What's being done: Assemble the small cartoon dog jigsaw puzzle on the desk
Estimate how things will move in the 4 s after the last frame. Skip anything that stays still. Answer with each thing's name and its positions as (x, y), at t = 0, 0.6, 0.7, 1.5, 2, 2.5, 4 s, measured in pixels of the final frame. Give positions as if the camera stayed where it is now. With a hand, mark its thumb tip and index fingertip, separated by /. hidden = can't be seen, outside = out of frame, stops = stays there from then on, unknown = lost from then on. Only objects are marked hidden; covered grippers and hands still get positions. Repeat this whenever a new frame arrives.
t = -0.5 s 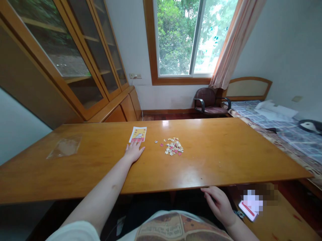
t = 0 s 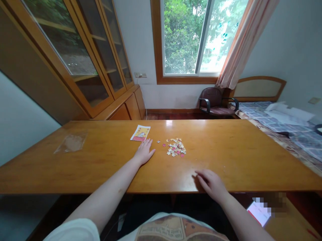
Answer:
left hand: (154, 149)/(151, 140) (175, 149)/(173, 140) (173, 148)/(172, 140) (161, 142)/(157, 133) (163, 143)/(158, 135) (162, 143)/(159, 137) (168, 139)/(171, 137)
right hand: (198, 178)/(195, 172) (178, 154)/(178, 140) (181, 151)/(181, 140) (186, 143)/(192, 134) (186, 143)/(191, 135) (187, 143)/(190, 136) (178, 140)/(175, 139)

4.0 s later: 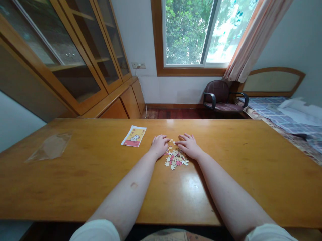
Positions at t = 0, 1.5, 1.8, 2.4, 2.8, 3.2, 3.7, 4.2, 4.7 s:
right hand: (178, 145)/(175, 144) (177, 146)/(175, 143) (182, 143)/(178, 143) (180, 144)/(177, 144) (182, 140)/(181, 146) (181, 140)/(178, 140) (179, 142)/(178, 139) (178, 143)/(175, 141) (180, 141)/(176, 142)

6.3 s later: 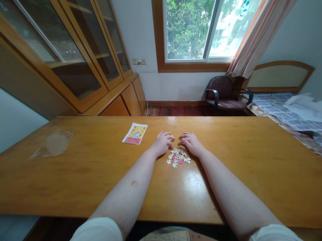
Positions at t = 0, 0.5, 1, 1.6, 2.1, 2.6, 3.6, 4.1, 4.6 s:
left hand: (168, 144)/(173, 149) (168, 141)/(174, 139) (168, 142)/(175, 142) (166, 140)/(171, 140) (169, 143)/(175, 143) (169, 143)/(175, 143) (166, 140)/(171, 140) (169, 142)/(174, 144) (170, 145)/(178, 143)

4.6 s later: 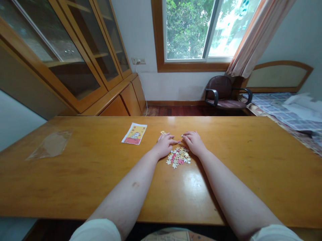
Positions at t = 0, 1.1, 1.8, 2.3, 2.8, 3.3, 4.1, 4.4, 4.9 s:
right hand: (183, 137)/(180, 141) (177, 151)/(176, 149) (184, 140)/(184, 141) (181, 144)/(180, 145) (178, 148)/(180, 148) (181, 140)/(182, 142) (183, 138)/(181, 139) (180, 149)/(181, 147) (184, 139)/(185, 140)

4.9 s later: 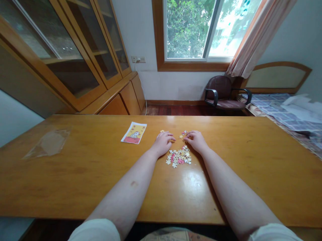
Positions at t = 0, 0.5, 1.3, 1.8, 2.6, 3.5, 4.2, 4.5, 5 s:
left hand: (169, 142)/(175, 141) (169, 142)/(175, 141) (169, 141)/(175, 141) (172, 145)/(178, 144) (171, 142)/(175, 142) (171, 144)/(177, 145) (175, 150)/(178, 151) (171, 143)/(176, 143) (171, 148)/(177, 149)
right hand: (184, 138)/(185, 140) (185, 136)/(184, 142) (184, 141)/(185, 142) (186, 141)/(182, 143) (189, 152)/(187, 148) (180, 154)/(180, 152) (183, 141)/(183, 143) (183, 142)/(181, 143) (181, 143)/(179, 142)

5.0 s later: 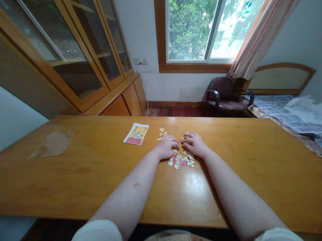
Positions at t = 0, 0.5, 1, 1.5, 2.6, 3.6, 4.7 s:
left hand: (173, 149)/(179, 150) (171, 142)/(175, 144) (174, 147)/(179, 151) (173, 145)/(180, 142) (174, 145)/(179, 144) (175, 146)/(179, 149) (178, 146)/(183, 145)
right hand: (183, 144)/(181, 143) (180, 150)/(177, 150) (184, 141)/(181, 142) (183, 143)/(179, 144) (183, 148)/(184, 146) (182, 144)/(180, 140) (189, 137)/(192, 131)

